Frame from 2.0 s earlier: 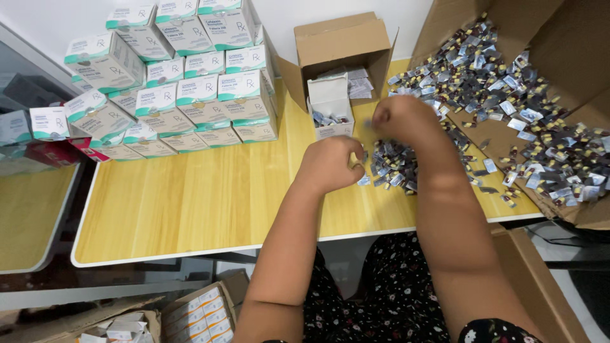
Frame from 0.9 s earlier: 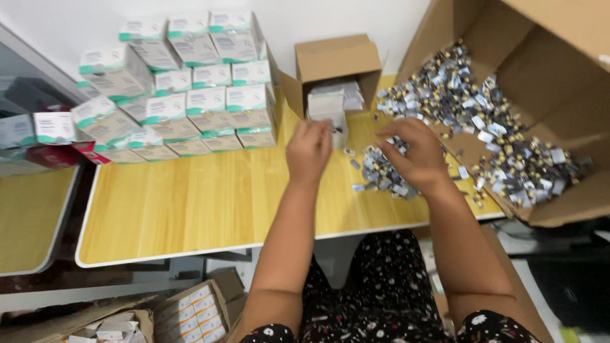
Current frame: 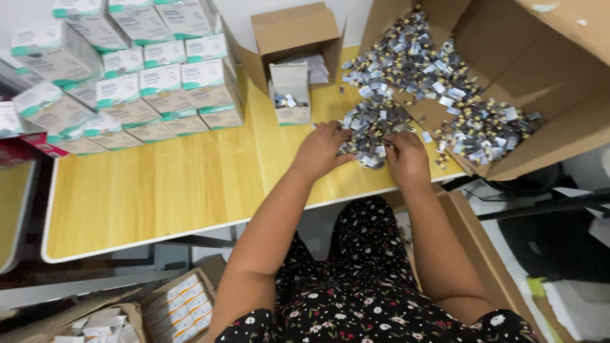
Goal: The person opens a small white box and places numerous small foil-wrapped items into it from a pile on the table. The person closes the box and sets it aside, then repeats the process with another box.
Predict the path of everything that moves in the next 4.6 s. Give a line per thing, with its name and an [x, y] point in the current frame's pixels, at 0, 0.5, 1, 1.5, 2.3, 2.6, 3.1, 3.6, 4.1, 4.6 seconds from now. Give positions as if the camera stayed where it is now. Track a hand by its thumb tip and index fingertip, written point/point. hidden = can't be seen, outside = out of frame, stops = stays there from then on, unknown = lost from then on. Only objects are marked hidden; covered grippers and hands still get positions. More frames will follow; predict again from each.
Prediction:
left hand: [353, 158]/[350, 134] [350, 145]/[348, 135] [337, 125]/[335, 115] [297, 87]/[293, 84] [284, 109]/[282, 98] [284, 111]/[268, 87] [294, 128]/[268, 110] [334, 162]/[335, 152] [321, 155]/[324, 152] [291, 101]/[292, 94]
right hand: [387, 148]/[388, 137] [384, 146]/[389, 139] [384, 146]/[387, 139] [382, 147]/[386, 141] [296, 86]/[296, 71] [311, 96]/[310, 81] [335, 104]/[323, 92] [360, 113]/[358, 108] [301, 97]/[297, 85] [301, 90]/[302, 72]

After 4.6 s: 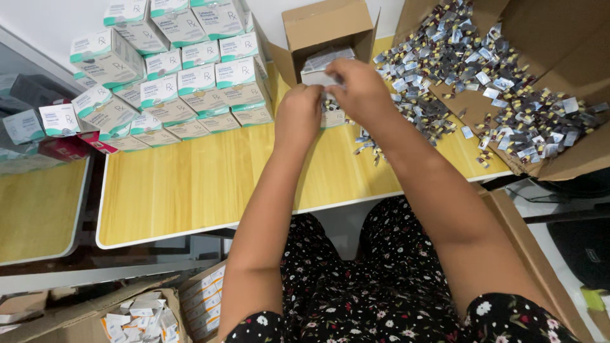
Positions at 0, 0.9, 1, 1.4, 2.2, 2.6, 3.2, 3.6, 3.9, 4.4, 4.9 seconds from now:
foil-wrapped capsule: hidden hidden hidden hidden hidden [369, 120] [342, 81] hidden hidden hidden hidden
left hand: [318, 99]/[320, 91] [374, 136]/[373, 128] [373, 135]/[372, 126] [364, 126]/[361, 121] [326, 103]/[315, 88] [363, 139]/[355, 132] [366, 153]/[366, 150] [328, 100]/[325, 95] [329, 96]/[329, 93] [315, 102]/[306, 90] [321, 107]/[313, 99]
right hand: [329, 87]/[330, 68] [392, 118]/[393, 109] [389, 112]/[391, 104] [325, 86]/[330, 74] [331, 92]/[333, 77] [376, 134]/[367, 111] [349, 89]/[349, 73] [381, 129]/[380, 118] [377, 136]/[377, 126] [376, 132]/[366, 121] [371, 98]/[372, 90]

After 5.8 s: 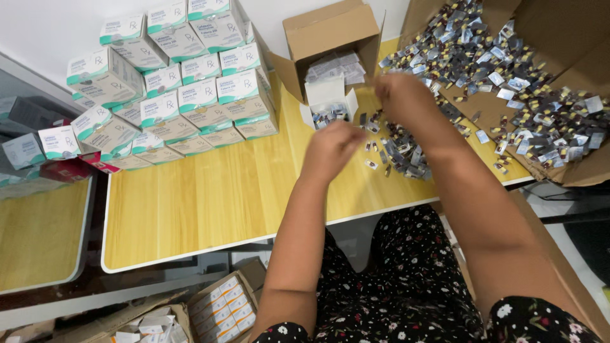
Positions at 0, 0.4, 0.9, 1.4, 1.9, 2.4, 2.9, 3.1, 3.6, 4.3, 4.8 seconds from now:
foil-wrapped capsule: hidden hidden hidden hidden hidden hidden [360, 130] [361, 131] [350, 88] hidden hidden
left hand: [360, 139]/[361, 135] [370, 145]/[368, 141] [371, 170]/[367, 164] [334, 114]/[333, 104] [372, 152]/[367, 149] [363, 154]/[372, 147] [334, 119]/[339, 112] [353, 130]/[355, 123] [376, 163]/[374, 157] [360, 147]/[362, 127] [356, 144]/[357, 144]
right hand: [384, 95]/[377, 94] [384, 126]/[384, 121] [339, 100]/[333, 82] [372, 123]/[365, 105] [380, 138]/[380, 134] [352, 97]/[350, 82] [368, 135]/[360, 126] [369, 133]/[369, 130] [346, 96]/[346, 80] [376, 118]/[380, 116] [381, 129]/[381, 118]

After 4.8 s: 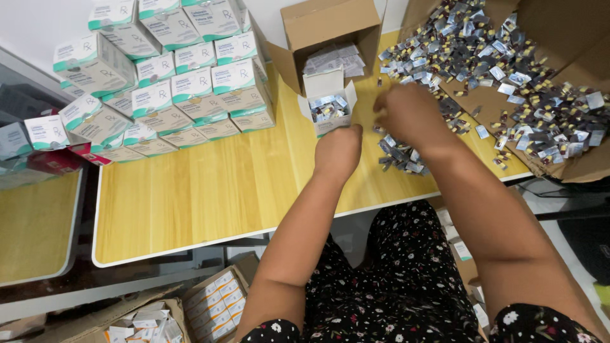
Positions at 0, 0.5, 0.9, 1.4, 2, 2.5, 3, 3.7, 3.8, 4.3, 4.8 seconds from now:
foil-wrapped capsule: hidden hidden hidden [399, 101] [349, 73] hidden hidden hidden hidden hidden hidden
foil-wrapped capsule: hidden hidden hidden hidden hidden [394, 132] [341, 88] hidden hidden hidden hidden
foil-wrapped capsule: hidden hidden hidden hidden hidden hidden hidden [365, 102] [342, 99] hidden hidden
foil-wrapped capsule: hidden hidden hidden hidden hidden hidden hidden hidden hidden [375, 129] [354, 88]
left hand: [354, 139]/[354, 138] [356, 141]/[350, 138] [364, 122]/[354, 123] [383, 163]/[372, 149] [386, 177]/[382, 158] [354, 119]/[353, 116] [339, 122]/[338, 119] [373, 161]/[371, 157] [373, 159]/[371, 155] [330, 113]/[328, 99] [373, 162]/[369, 157]
right hand: [379, 123]/[379, 112] [347, 96]/[351, 88] [425, 132]/[409, 119] [398, 113]/[399, 102] [362, 94]/[356, 73] [396, 139]/[395, 132] [342, 96]/[339, 86] [363, 108]/[374, 102] [344, 105]/[349, 99] [376, 139]/[383, 130] [355, 94]/[357, 82]

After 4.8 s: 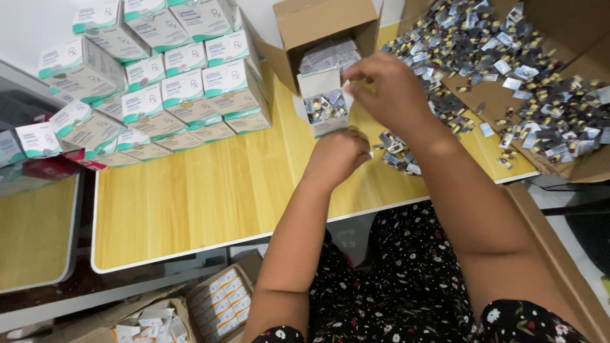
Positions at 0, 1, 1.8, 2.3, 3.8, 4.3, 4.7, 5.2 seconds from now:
small white and teal medicine box: [325, 107] [325, 107] [325, 107] [325, 107] [313, 106] [318, 106] stops
left hand: [369, 158]/[365, 154] [372, 141]/[372, 138] [381, 167]/[381, 156] [332, 110]/[328, 94] [329, 118]/[274, 88] [392, 167]/[397, 149] [389, 161]/[395, 155] [327, 107]/[322, 97]
right hand: [349, 89]/[350, 77] [389, 138]/[386, 120] [397, 112]/[390, 93] [397, 136]/[394, 125] [364, 103]/[359, 83] [393, 109]/[391, 101] [323, 95]/[319, 75] [365, 79]/[366, 76]

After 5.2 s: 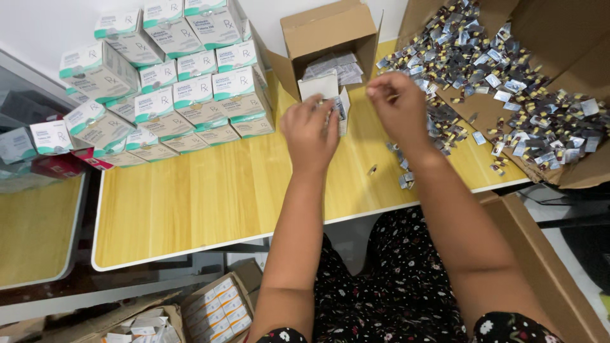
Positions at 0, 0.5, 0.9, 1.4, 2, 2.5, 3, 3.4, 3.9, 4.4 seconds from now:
small white and teal medicine box: [327, 107] [326, 109] [329, 115] [328, 132] [320, 134] stops
left hand: [335, 115]/[331, 104] [331, 129]/[297, 98] [333, 130]/[312, 107] [327, 138]/[315, 113] [325, 140]/[313, 102] [328, 139]/[323, 100] [318, 120]/[324, 100] [321, 117]/[328, 112] [321, 122]/[327, 116] [328, 134]/[326, 120]
right hand: [371, 90]/[373, 87] [366, 92]/[351, 76] [358, 98]/[343, 91] [344, 116]/[343, 97] [328, 112]/[325, 112] [324, 121]/[326, 117] [329, 114]/[327, 114] [338, 117]/[334, 115] [344, 118]/[337, 117] [346, 118]/[337, 118]

